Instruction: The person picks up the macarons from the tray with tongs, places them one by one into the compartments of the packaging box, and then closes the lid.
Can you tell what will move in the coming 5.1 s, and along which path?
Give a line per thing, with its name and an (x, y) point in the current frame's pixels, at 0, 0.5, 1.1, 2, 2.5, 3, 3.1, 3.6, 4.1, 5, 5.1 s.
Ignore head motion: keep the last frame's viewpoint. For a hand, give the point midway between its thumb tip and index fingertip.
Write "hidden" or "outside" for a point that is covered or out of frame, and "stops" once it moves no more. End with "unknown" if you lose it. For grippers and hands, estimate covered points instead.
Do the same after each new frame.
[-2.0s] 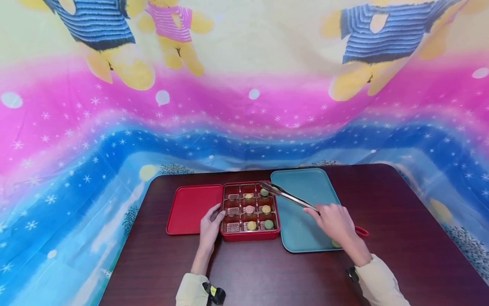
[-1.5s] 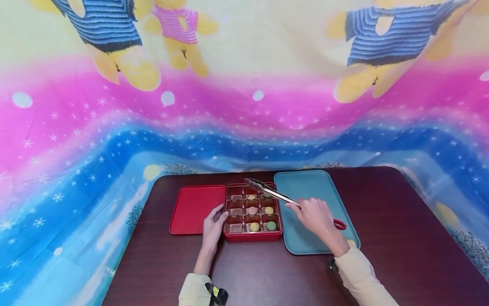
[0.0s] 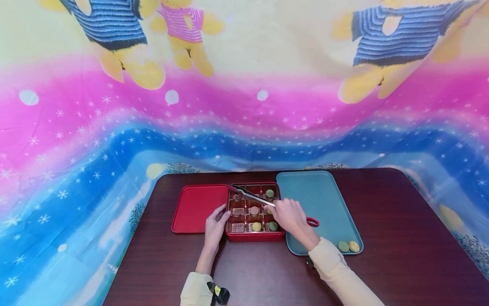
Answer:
metal tongs with red handles: (273, 205) (280, 197) (317, 200) (354, 215) (378, 234) (403, 244) (407, 247) (420, 254) (424, 255) stops
right hand: (274, 212) (282, 206) (321, 210) (351, 220) (370, 234) (391, 244) (395, 246) (408, 253) (411, 254) (411, 258) (412, 258)

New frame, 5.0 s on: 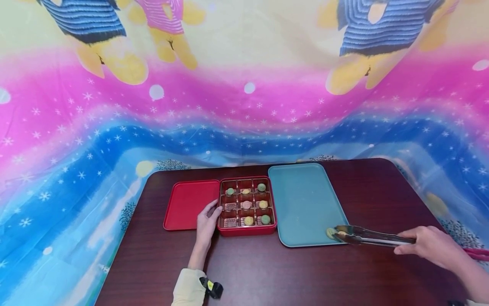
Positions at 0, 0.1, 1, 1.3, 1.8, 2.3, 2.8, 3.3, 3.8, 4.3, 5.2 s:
metal tongs with red handles: (412, 243) (412, 243) (400, 231) (390, 224) (365, 215) (337, 205) (314, 200) (294, 198) (280, 198) (276, 197) (318, 196)
yellow macaron: (342, 234) (341, 233) (332, 210) (325, 203) (303, 197) (282, 192) (262, 190) (244, 190) (235, 192) (230, 206) (230, 206)
right hand: (398, 246) (399, 246) (387, 231) (378, 225) (354, 215) (329, 206) (307, 201) (287, 200) (273, 201) (273, 203) (318, 200)

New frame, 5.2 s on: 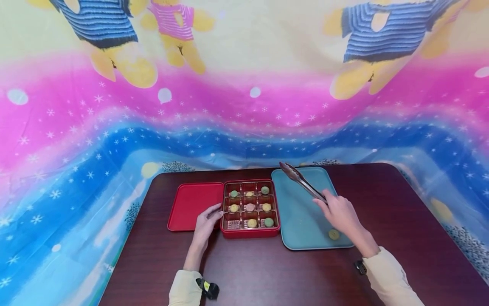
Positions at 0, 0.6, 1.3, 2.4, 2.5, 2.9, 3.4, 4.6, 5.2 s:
metal tongs with red handles: (321, 199) (340, 214) (375, 236) (392, 244) (394, 243) (388, 235) (347, 217) (277, 217) (286, 214)
green macaron: (334, 235) (334, 235) (334, 235) (336, 231) (337, 228) (332, 213) (298, 202) (237, 218) (231, 225)
right hand: (321, 203) (338, 218) (366, 240) (380, 246) (380, 247) (373, 235) (338, 219) (274, 224) (282, 219)

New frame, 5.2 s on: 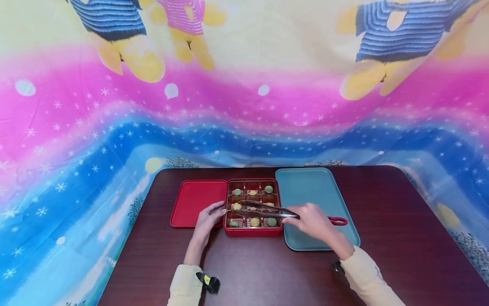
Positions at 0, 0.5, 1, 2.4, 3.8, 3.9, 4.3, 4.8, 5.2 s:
metal tongs with red handles: (291, 214) (334, 213) (384, 221) (388, 227) (390, 232) stops
red square box lid: (199, 203) (199, 203) (199, 203) (199, 203) (184, 215) (183, 214) (195, 190) (238, 179) (252, 186)
left hand: (227, 206) (227, 206) (227, 208) (174, 209) unknown
right hand: (287, 219) (326, 216) (377, 223) (374, 211) (208, 221) (209, 219) (226, 197) (268, 170) (283, 175)

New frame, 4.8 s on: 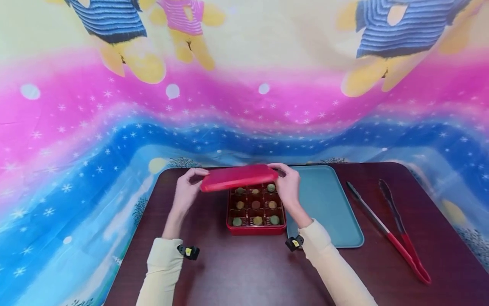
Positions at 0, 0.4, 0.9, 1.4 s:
red square box lid: (239, 178) (253, 185) (257, 199) (255, 201)
left hand: (209, 177) (226, 174) (234, 186) (236, 189)
right hand: (269, 169) (285, 174) (286, 188) (282, 191)

